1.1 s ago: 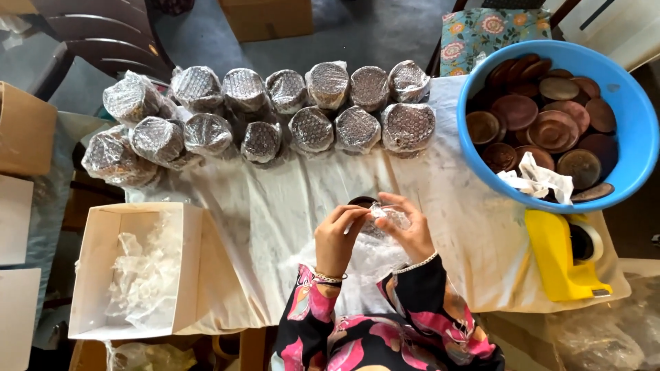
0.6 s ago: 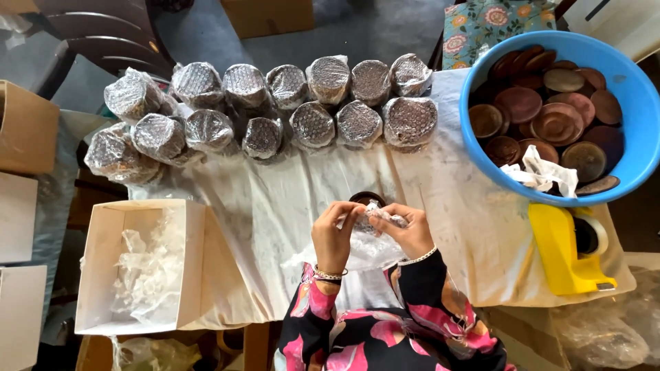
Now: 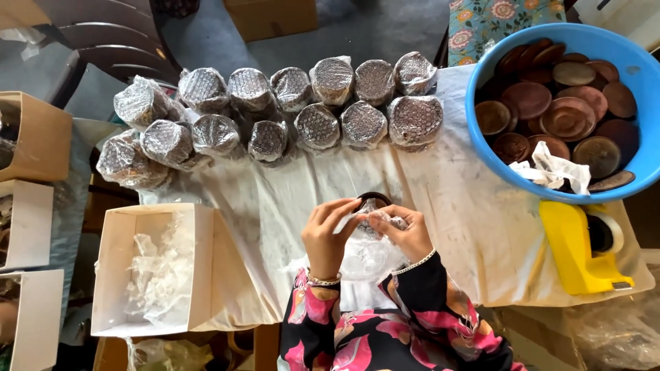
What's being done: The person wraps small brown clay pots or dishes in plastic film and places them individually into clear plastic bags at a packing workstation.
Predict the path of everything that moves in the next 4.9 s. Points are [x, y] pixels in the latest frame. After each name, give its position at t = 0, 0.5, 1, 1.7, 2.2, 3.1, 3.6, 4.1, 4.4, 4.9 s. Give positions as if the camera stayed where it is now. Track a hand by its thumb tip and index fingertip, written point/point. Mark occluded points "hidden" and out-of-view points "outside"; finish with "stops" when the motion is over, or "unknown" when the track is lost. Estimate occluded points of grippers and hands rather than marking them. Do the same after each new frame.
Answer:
clear bubble wrap sheet: [363, 247] [368, 249] [366, 251] [334, 247] [361, 255] [365, 244] [367, 244] [377, 236] [371, 228] [378, 230]
left hand: [360, 213]/[353, 199] [355, 206]/[347, 206] [363, 213]/[362, 210] [283, 207]/[277, 208] [311, 206]/[289, 191] [353, 205]/[354, 202] [356, 206]/[359, 200] [372, 233]/[361, 209] [323, 204]/[329, 204] [380, 217]/[377, 207]
right hand: [373, 220]/[372, 219] [371, 227]/[365, 219] [375, 223]/[372, 218] [373, 229]/[365, 227] [400, 205]/[400, 194] [386, 216]/[382, 211] [391, 212]/[386, 207] [405, 203]/[400, 203] [418, 195]/[416, 197] [374, 240]/[373, 207]

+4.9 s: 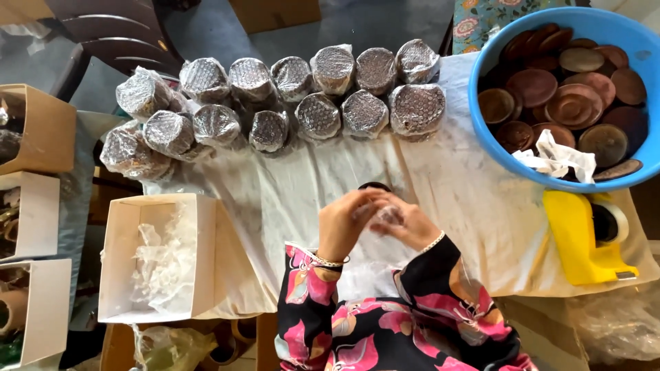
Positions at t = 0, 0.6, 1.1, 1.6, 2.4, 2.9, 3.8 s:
clear bubble wrap sheet: [379, 218] [386, 211] [374, 205] [344, 209] [381, 204] [377, 223] [372, 243]
left hand: [381, 204]/[378, 195] [327, 207]/[329, 201] [288, 185]/[292, 180] [271, 194]/[255, 192] [364, 194]/[361, 195] [364, 191]/[369, 187] [369, 200]/[372, 203]
right hand: [375, 228]/[374, 196] [458, 174]/[452, 165] [457, 184]/[449, 176] [408, 193]/[403, 197] [423, 205]/[418, 184] [395, 200]/[402, 197] [383, 214]/[391, 210]

